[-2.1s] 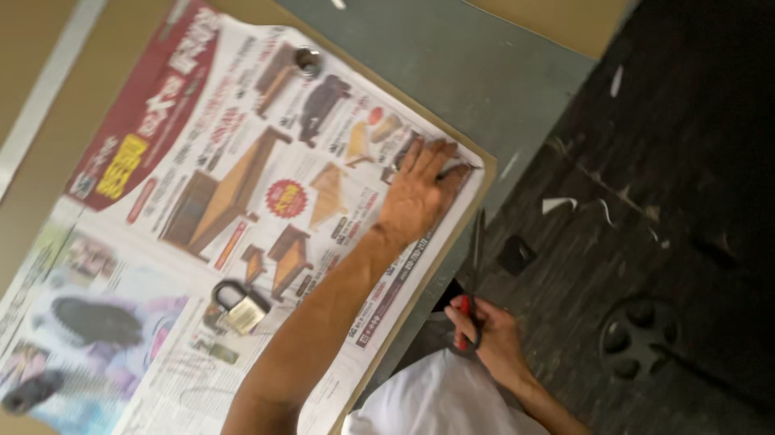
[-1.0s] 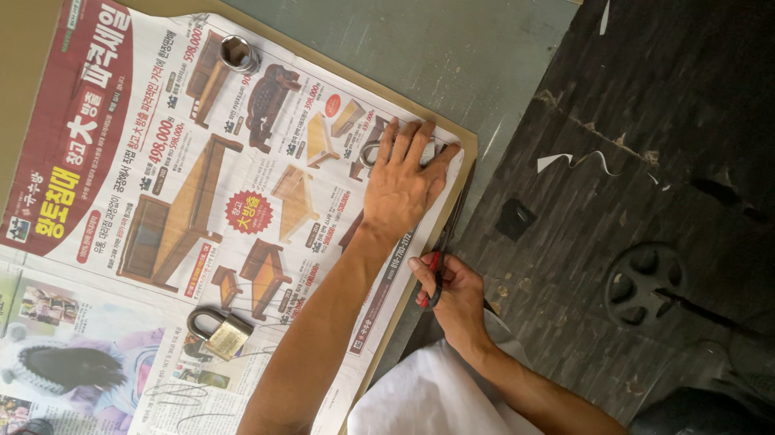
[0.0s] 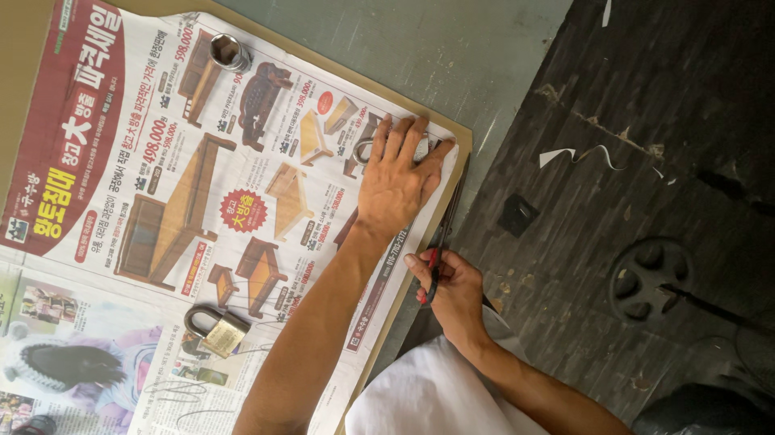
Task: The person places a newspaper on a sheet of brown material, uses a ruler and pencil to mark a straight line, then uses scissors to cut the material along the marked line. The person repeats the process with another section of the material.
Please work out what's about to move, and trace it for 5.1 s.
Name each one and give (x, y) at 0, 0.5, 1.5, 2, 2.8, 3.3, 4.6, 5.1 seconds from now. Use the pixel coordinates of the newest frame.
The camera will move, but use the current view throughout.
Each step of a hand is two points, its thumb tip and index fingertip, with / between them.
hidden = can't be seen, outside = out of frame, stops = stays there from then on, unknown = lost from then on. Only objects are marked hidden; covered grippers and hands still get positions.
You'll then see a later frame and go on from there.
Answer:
red and black scissors: (440, 240) (445, 234) (468, 218) (482, 200) (503, 178) (506, 168) (526, 166) (509, 183)
left hand: (437, 168)/(450, 138) (436, 166)/(449, 135) (436, 159)/(450, 125) (435, 150)/(450, 117) (438, 139)/(446, 109) (438, 136)/(443, 106) stops
right hand: (409, 258)/(418, 265) (414, 260)/(421, 262) (444, 253)/(451, 251) (470, 245)/(475, 237) (510, 228)/(513, 212) (522, 215)/(524, 200) (522, 209)/(525, 200) (528, 228)/(523, 211)

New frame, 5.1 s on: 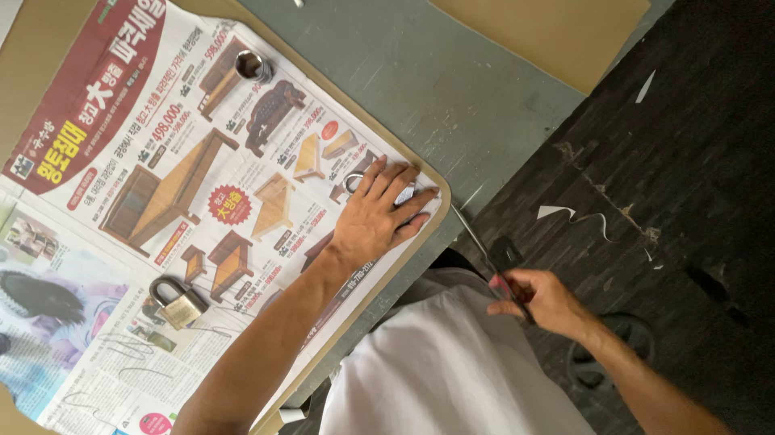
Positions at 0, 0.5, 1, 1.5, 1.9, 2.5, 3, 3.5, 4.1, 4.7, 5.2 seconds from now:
red and black scissors: (490, 262) (493, 254) (493, 255) (441, 271) (499, 243) (478, 81) (416, 15) (351, 7) (348, 2) outside outside
left hand: (426, 218)/(435, 192) (426, 217)/(435, 192) (428, 216)/(435, 189) (429, 222)/(436, 197) (434, 230)/(440, 202) (212, 70)/(110, 59) (239, 4)/outside outside stops
right hand: (492, 313)/(495, 292) (493, 305)/(498, 285) (490, 304)/(494, 287) (419, 302)/(418, 299) (469, 269)/(469, 265) (488, 127)/(490, 111) (444, 70)/(447, 53) (366, 66)/(380, 52) (364, 64)/(378, 50) (376, 42)/(385, 24) (370, 13)/outside

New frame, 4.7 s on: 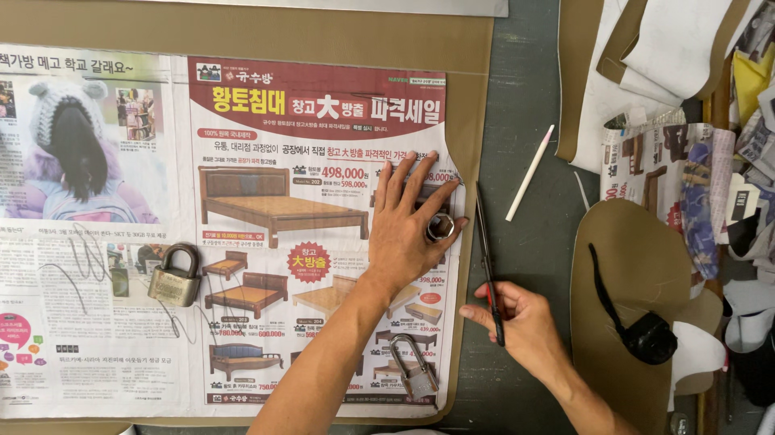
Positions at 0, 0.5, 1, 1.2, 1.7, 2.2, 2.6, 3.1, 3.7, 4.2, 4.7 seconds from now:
red and black scissors: (488, 268) (499, 254) (510, 239) (515, 236) (505, 220) (498, 213) (476, 209) (462, 191) (456, 171) (456, 158) (467, 174)
left hand: (464, 222)/(456, 180) (463, 221)/(456, 181) (456, 225)/(453, 178) (457, 222)/(453, 175) (444, 179)/(429, 141) (444, 121)/(443, 81) (422, 115)/(439, 74) (421, 114)/(436, 74) (420, 110)/(435, 67) (422, 109)/(430, 62) (406, 117)/(414, 78)
right hand: (467, 314)/(475, 301) (482, 303)/(492, 290) (502, 292)/(510, 274) (509, 289)/(517, 274) (500, 274)/(508, 259) (486, 264)/(493, 254) (458, 251)/(463, 249) (441, 227)/(446, 229) (435, 202)/(438, 204) (432, 188)/(438, 192) (458, 198)/(466, 207)

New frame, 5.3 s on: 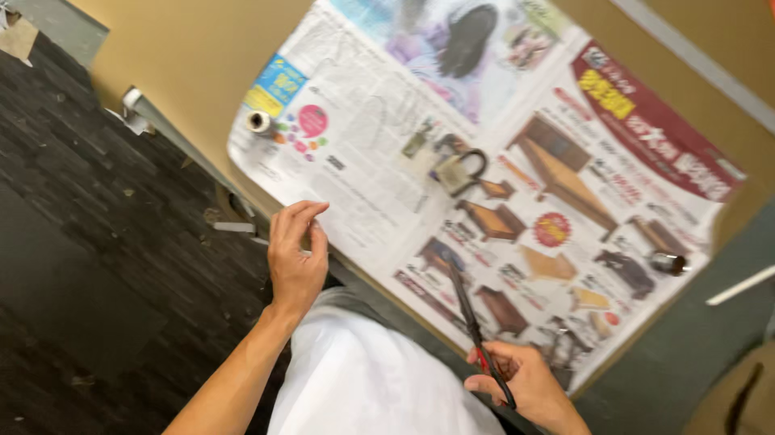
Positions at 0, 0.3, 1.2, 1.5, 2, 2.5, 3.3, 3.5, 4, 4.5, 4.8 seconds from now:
red and black scissors: (473, 329) (429, 345) (400, 311) (394, 309) (383, 301) (383, 295) (349, 267) (336, 262) (321, 253) (307, 248) (299, 253)
white-backed strip of brown material: (330, 271) (330, 271) (323, 272) (317, 271) (308, 269) (283, 245) (289, 244) (287, 244) (282, 243) (268, 233) (265, 227)
left hand: (319, 224)/(328, 205) (317, 260)/(319, 264) (328, 268)/(331, 282) (325, 267)/(330, 279) (321, 268)/(329, 280) (310, 259)/(313, 251) (318, 274)/(321, 273) (317, 278)/(319, 277) (315, 284)/(317, 283) (299, 285)/(302, 281) (285, 277)/(289, 273)
right hand: (471, 384)/(476, 368) (426, 388)/(435, 369) (398, 358)/(411, 338) (389, 351)/(404, 336) (379, 345)/(395, 329) (379, 339)/(396, 322) (341, 313)/(363, 298) (326, 304)/(348, 290) (310, 294)/(334, 282) (293, 288)/(318, 279) (271, 290)/(301, 283)

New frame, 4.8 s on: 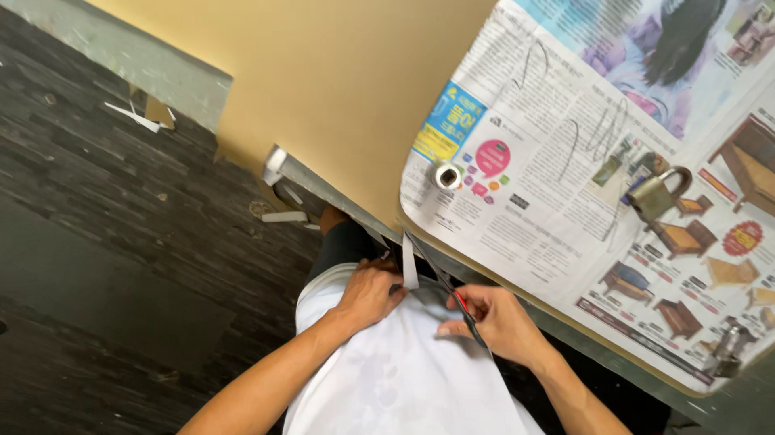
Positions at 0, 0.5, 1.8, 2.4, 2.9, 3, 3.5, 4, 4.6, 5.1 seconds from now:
red and black scissors: (447, 285) (414, 275) (378, 240) (376, 214) (377, 187) (376, 181) (388, 152) (410, 113) (431, 71) (448, 46)
white-backed strip of brown material: (409, 263) (377, 240) (371, 174) stops
left hand: (405, 292)/(405, 285) (362, 262)/(358, 258) (307, 224)/(301, 216) (342, 130)/(328, 120) (339, 128)/(325, 115) (337, 127)/(325, 116) (337, 126)/(323, 115) (335, 125)/(323, 113) (335, 120)/(322, 106) (331, 115)/(326, 107)
right hand: (437, 332)/(452, 314) (397, 323)/(414, 311) (337, 276)/(356, 274) (331, 242)/(350, 241) (330, 205)/(346, 211) (328, 201)/(345, 207) (341, 165)/(353, 176) (365, 124)/(371, 137) (387, 75)/(392, 97) (402, 47)/(404, 69)

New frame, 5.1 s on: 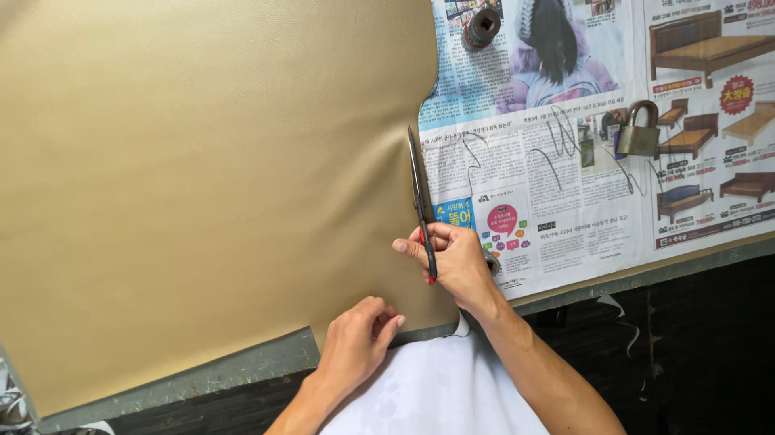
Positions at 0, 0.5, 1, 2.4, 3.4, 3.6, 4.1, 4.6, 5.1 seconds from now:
red and black scissors: (420, 210) (416, 201) (412, 192) (390, 180) (389, 145) (396, 143) (423, 144) (441, 121) (444, 98)
left hand: (397, 320)/(389, 318) (111, 260)/(91, 241) (113, 261)/(92, 237) (107, 258)/(86, 233) (107, 261)/(90, 237) (105, 258)/(91, 237) stops
right hand: (398, 247)/(410, 251) (390, 239)/(403, 242) (385, 229)/(395, 231) (360, 211)/(365, 219) (361, 166)/(359, 180) (366, 166)/(367, 178) (395, 171)/(400, 178) (419, 157)/(424, 165) (423, 137)/(430, 143)

